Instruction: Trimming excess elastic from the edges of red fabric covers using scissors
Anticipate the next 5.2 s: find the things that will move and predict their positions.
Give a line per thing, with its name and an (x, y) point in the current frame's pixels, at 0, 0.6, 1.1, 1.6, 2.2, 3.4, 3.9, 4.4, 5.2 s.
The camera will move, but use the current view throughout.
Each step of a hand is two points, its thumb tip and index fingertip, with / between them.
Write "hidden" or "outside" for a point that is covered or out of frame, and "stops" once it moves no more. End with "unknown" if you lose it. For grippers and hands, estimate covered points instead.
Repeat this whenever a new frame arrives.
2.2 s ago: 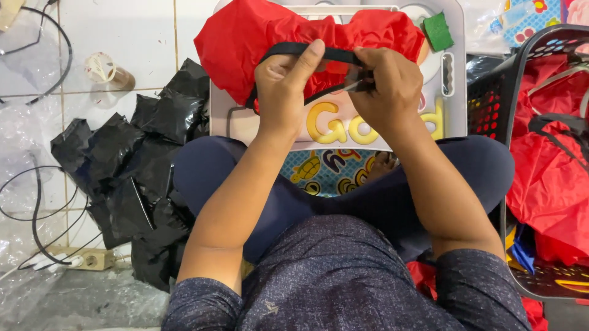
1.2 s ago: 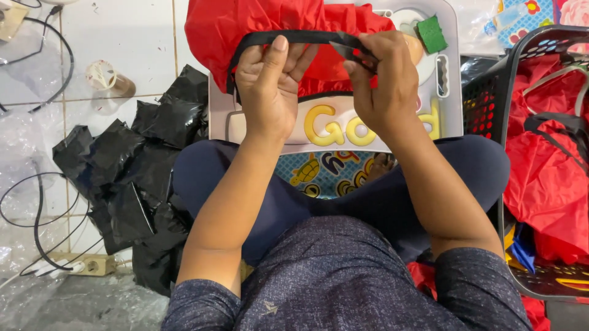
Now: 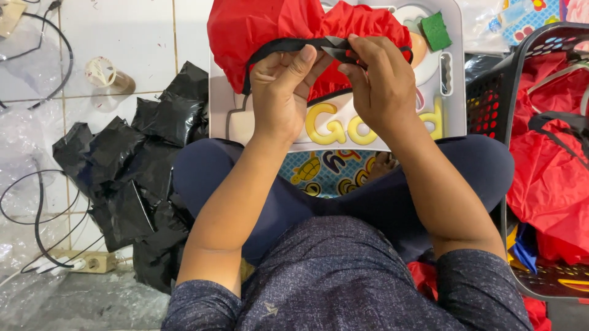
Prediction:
black thread snips: (348, 53) (351, 54) (368, 77) (384, 56) (354, 50) (373, 38) (359, 49) (355, 47) (353, 49)
left hand: (306, 54)/(306, 54) (313, 58)/(312, 53) (319, 60)/(319, 62) (276, 42)/(296, 42) (288, 47)/(296, 36) (303, 47)/(308, 49) (305, 51)/(306, 34) (310, 56)/(298, 43) (314, 59)/(301, 47)
right hand: (344, 62)/(353, 39) (346, 60)/(356, 44) (357, 66)/(362, 52) (366, 47)/(374, 40) (348, 56)/(360, 36) (381, 37)/(374, 20) (352, 63)/(367, 37) (355, 58)/(365, 35) (356, 58)/(365, 43)

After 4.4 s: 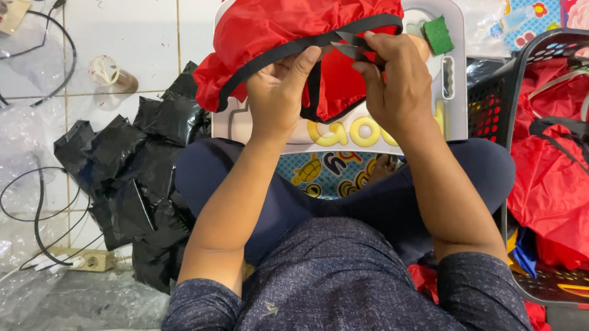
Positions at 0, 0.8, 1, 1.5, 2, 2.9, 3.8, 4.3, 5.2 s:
red fabric cover with black trim: (296, 26) (297, 32) (296, 32) (294, 31) (293, 35) stops
black thread snips: (359, 49) (357, 51) (357, 50) (364, 50) (362, 51) (361, 55) (350, 56) (353, 58) (392, 62)
left hand: (315, 57)/(303, 44) (318, 60)/(306, 48) (319, 59)/(310, 52) (317, 57)/(309, 44) (321, 62)/(314, 53) (321, 63)/(316, 46) (318, 60)/(310, 45) (316, 58)/(310, 43) (325, 64)/(322, 49)
right hand: (359, 59)/(370, 37) (359, 60)/(369, 45) (361, 56)/(369, 46) (369, 54)/(375, 39) (368, 55)/(372, 39) (366, 57)/(371, 45) (357, 65)/(362, 48) (358, 62)/(363, 50) (364, 65)/(378, 41)

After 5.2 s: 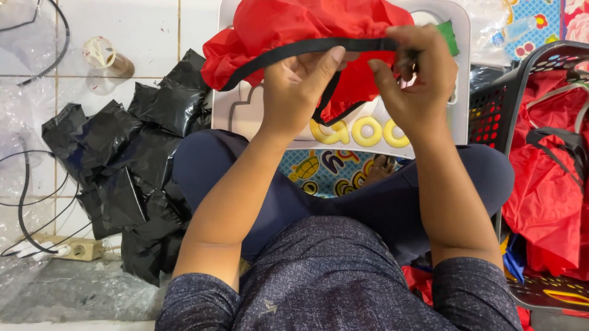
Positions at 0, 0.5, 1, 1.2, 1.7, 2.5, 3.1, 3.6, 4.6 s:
red fabric cover with black trim: (308, 28) (301, 29) (316, 25) (308, 22) (309, 23) (306, 26) (312, 26) (307, 25) (312, 7)
black thread snips: (405, 59) (416, 56) (404, 58) (393, 36) (369, 51) (373, 54) (381, 53) (382, 50) (425, 36)
left hand: (339, 57)/(336, 41) (325, 49)/(325, 50) (345, 64)/(330, 43) (332, 49)/(315, 34) (331, 51)/(317, 35) (341, 58)/(324, 40) (339, 57)/(324, 41) (339, 56)/(322, 40) (299, 35)/(305, 23)
right hand: (375, 61)/(393, 37) (389, 47)/(387, 53) (374, 61)/(375, 63) (392, 54)/(394, 22) (366, 59)/(377, 42) (366, 63)/(380, 47) (374, 59)/(387, 46) (374, 54)/(389, 42) (401, 27)/(405, 10)

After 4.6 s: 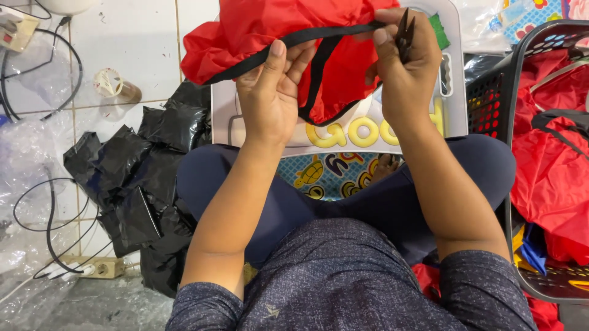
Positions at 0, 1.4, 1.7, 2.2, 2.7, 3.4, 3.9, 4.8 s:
red fabric cover with black trim: (290, 23) (299, 29) (297, 31) (298, 31) (302, 33) (299, 10) (311, 18) (303, 28)
black thread snips: (404, 39) (349, 63) (347, 61) (349, 61) (346, 65) (436, 46) (432, 36) (349, 55)
left hand: (278, 50)/(282, 39) (294, 60)/(292, 44) (304, 63)/(299, 45) (304, 63)/(299, 44) (306, 65)/(303, 55) (222, 56)/outside (294, 56)/(229, 12) (289, 60)/(271, 34)
right hand: (380, 32)/(382, 16) (346, 74)/(360, 50) (342, 72)/(357, 49) (347, 71)/(357, 53) (344, 74)/(352, 58) (402, 38)/(406, 23) (392, 40)/(406, 29) (340, 75)/(360, 50)

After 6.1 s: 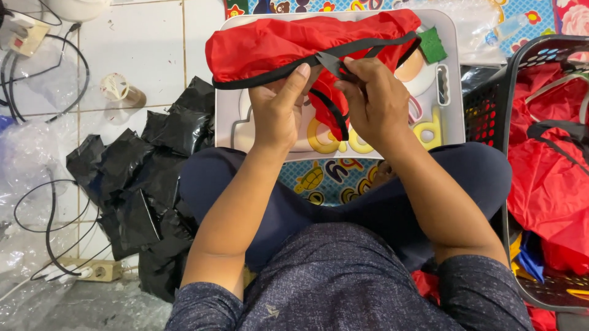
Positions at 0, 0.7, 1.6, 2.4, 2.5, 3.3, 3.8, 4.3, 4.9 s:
red fabric cover with black trim: (306, 41) (307, 39) (312, 40) (314, 42) (315, 43) (324, 48) (264, 40) (279, 42) (288, 38)
black thread snips: (341, 69) (345, 69) (345, 67) (342, 70) (342, 71) (406, 68) (401, 57) (369, 91) (389, 50)
left hand: (303, 74)/(291, 59) (294, 70)/(294, 49) (304, 75)/(301, 52) (304, 73)/(303, 49) (303, 72)/(305, 53) (335, 90)/(313, 84) (298, 73)/(281, 53) (329, 88)/(307, 49) (291, 61)/(294, 49)
right hand: (340, 78)/(350, 64) (342, 79)/(350, 57) (342, 76)/(351, 59) (346, 80)/(349, 62) (344, 82)/(348, 61) (390, 57)/(390, 51) (376, 50)/(373, 45) (350, 76)/(364, 56) (351, 59)/(379, 30)

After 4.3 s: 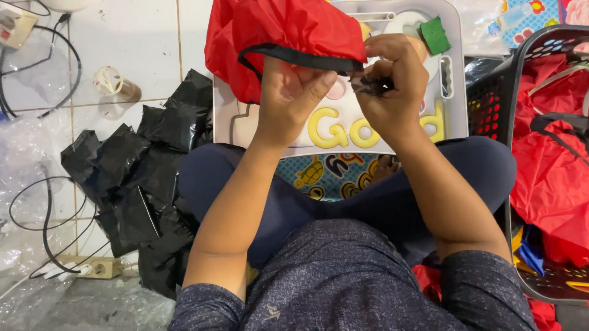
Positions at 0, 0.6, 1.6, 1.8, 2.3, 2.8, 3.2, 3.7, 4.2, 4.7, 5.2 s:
red fabric cover with black trim: (281, 35) (290, 31) (281, 37) (282, 33) (283, 35) (284, 34) (289, 40) (295, 31) (288, 27) (288, 30) (291, 31)
black thread snips: (374, 85) (394, 42) (352, 63) (359, 59) (355, 62) (361, 64) (397, 63) (418, 37) (356, 59) stops
left hand: (332, 83)/(309, 42) (293, 55)/(296, 42) (310, 62)/(307, 56) (306, 61)/(305, 53) (315, 66)/(314, 58) (307, 62)/(315, 53) (328, 70)/(334, 62) (288, 52)/(313, 53) (275, 50)/(292, 47) (288, 57)/(297, 53) (308, 68)/(306, 49)
right hand: (354, 70)/(369, 49) (355, 52)/(385, 21) (348, 70)/(358, 55) (355, 67)/(365, 51) (352, 69)/(362, 59) (355, 72)/(366, 54) (363, 59)/(386, 48) (378, 42)/(396, 39) (346, 67)/(363, 46) (348, 66)/(361, 50) (347, 68)/(359, 56)

